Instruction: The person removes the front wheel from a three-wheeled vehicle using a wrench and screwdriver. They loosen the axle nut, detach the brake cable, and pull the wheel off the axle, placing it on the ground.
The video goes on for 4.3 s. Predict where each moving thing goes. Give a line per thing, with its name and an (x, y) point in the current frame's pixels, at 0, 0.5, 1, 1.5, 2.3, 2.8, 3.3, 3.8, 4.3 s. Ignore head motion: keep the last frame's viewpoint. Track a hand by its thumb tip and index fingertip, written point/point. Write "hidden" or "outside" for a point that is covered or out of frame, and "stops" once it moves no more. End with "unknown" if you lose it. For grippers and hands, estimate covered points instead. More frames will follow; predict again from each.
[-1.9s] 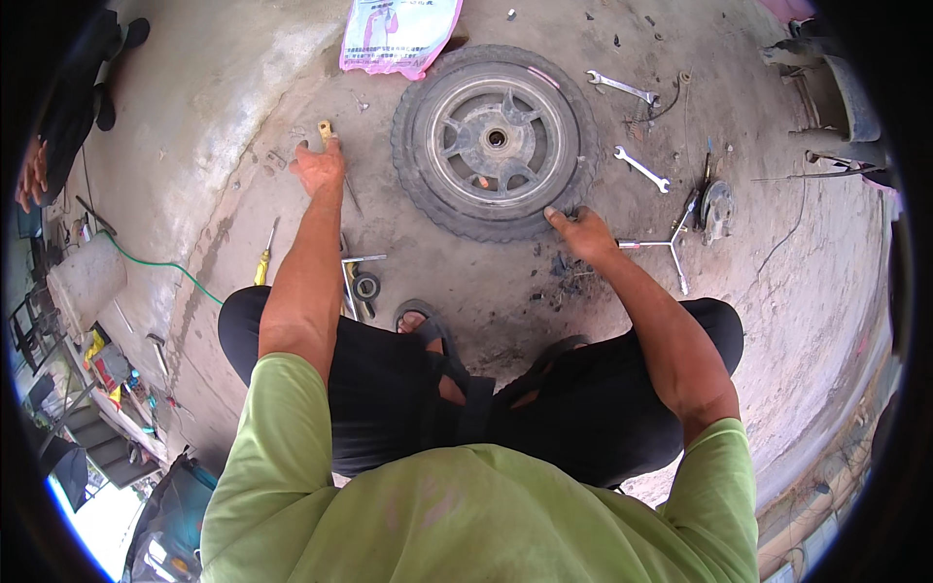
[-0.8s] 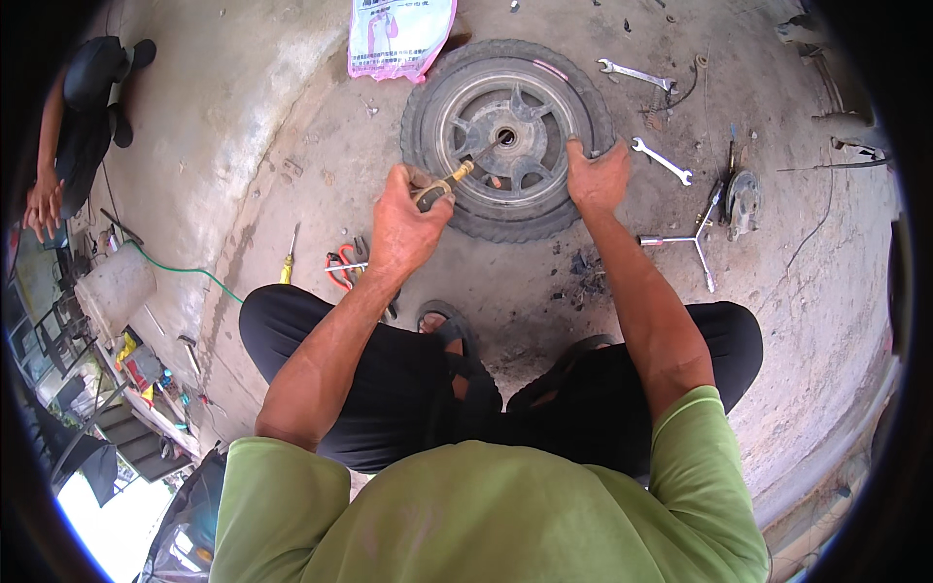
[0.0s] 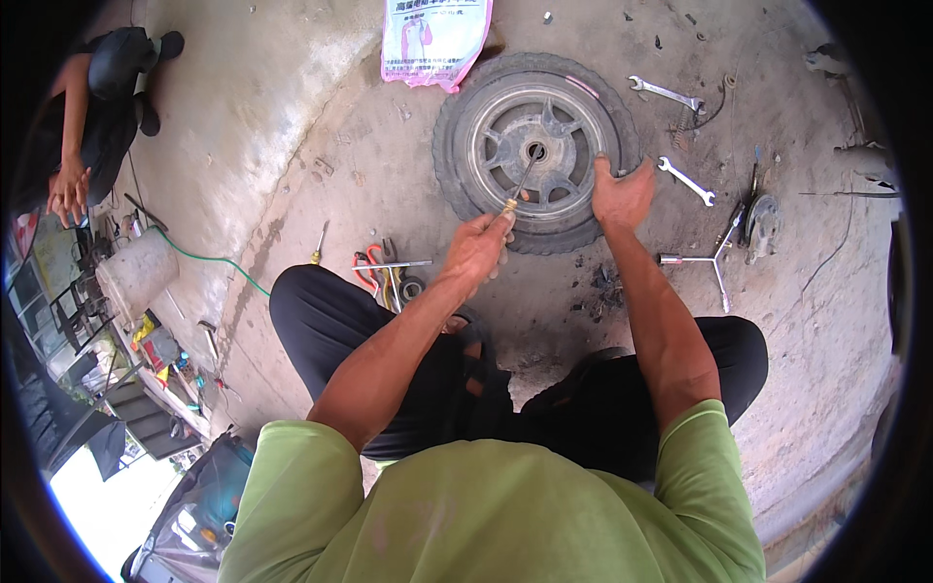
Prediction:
screwdriver with worn yellow and black handle: (513, 201) (508, 204) (522, 198) (513, 204) (520, 181) (531, 192) (526, 201) (539, 210) (561, 204)
left hand: (511, 215)/(508, 241) (506, 199)/(509, 230) (518, 202)/(521, 231) (512, 216)/(511, 235) (528, 176)/(533, 194) (527, 200)/(536, 209) (526, 216)/(528, 220) (561, 231)/(557, 233) (590, 217)/(585, 226)

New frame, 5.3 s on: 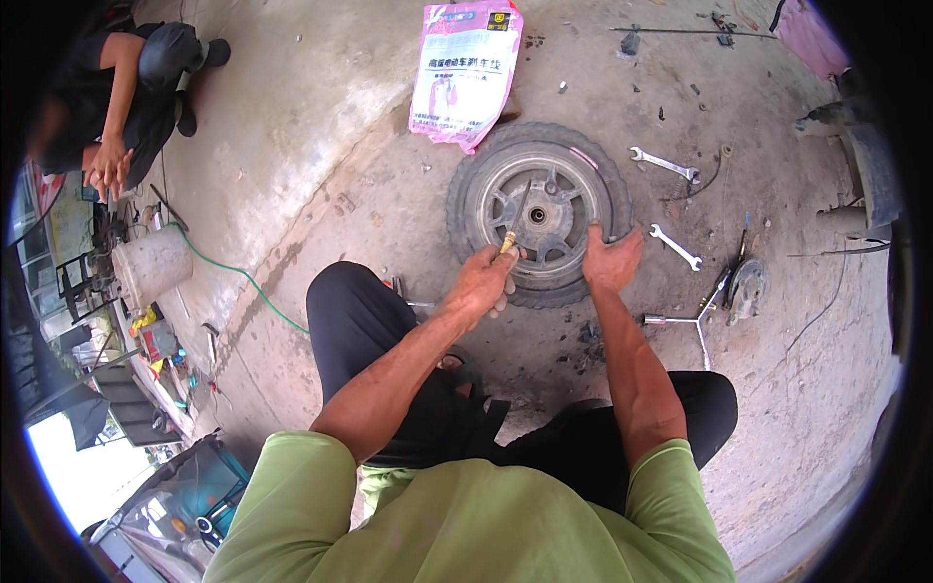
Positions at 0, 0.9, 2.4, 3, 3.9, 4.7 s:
small wheel with black tire and grey rim: (536, 214) (522, 209) (502, 240) (508, 244) (690, 224) (690, 225)
screwdriver with worn yellow and black handle: (509, 239) (428, 226) (400, 198) (413, 177) (603, 252) (635, 264)
left hand: (516, 255)/(516, 267) (439, 224)/(449, 229) (416, 206)/(441, 195) (434, 186)/(452, 178) (585, 273)/(579, 257) (628, 270)/(629, 282)
right hand: (595, 225)/(639, 225) (593, 203)/(613, 181) (549, 336)/(519, 289) (507, 340)/(535, 258) (775, 225)/(765, 212) (773, 221)/(765, 210)

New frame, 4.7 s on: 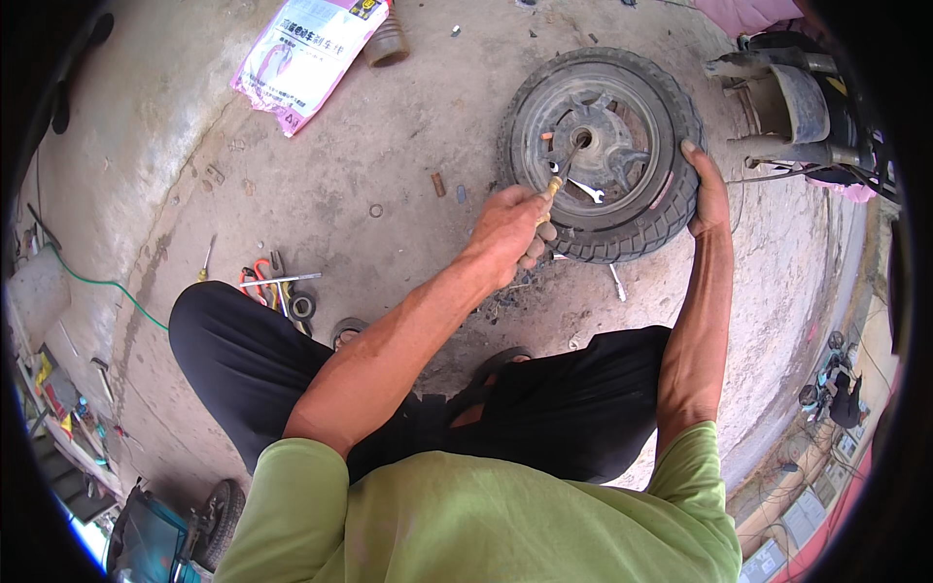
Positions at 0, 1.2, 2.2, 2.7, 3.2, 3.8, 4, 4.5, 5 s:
small wheel with black tire and grey rim: (599, 153) (595, 151) (597, 151) (582, 153) (488, 132) (557, 135) (534, 144) (510, 174) (465, 194)
screwdriver with worn yellow and black handle: (553, 188) (508, 168) (496, 199) (384, 232) (340, 141) (341, 154) (334, 176) (364, 257) (364, 257)
left hand: (546, 195)/(546, 209) (502, 187)/(490, 185) (492, 230)/(473, 215) (367, 247)/(362, 228) (343, 163)/(340, 158) (334, 185)/(323, 164) (324, 195)/(318, 172) (377, 207)/(370, 170) (401, 228)/(397, 188)
right hand: (691, 143)/(676, 137) (686, 146)/(676, 137) (678, 149)/(672, 130) (620, 176)/(658, 126) (504, 228)/(562, 129) (651, 140)/(627, 124) (624, 168)/(601, 149) (568, 224)/(549, 235) (485, 268)/(477, 287)

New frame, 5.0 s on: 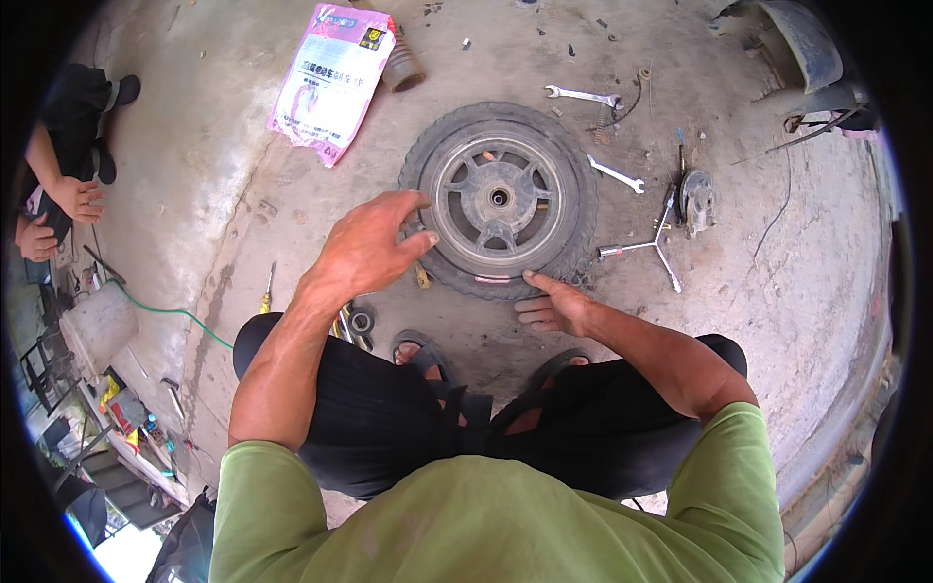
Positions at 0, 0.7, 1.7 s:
small wheel with black tire and grey rim: (499, 200) (478, 207) (478, 207)
left hand: (427, 240)/(421, 204) (528, 388)/(524, 345) outside
right hand: (528, 270)/(527, 290) (508, 319)/(500, 334) (651, 500)/(665, 431)

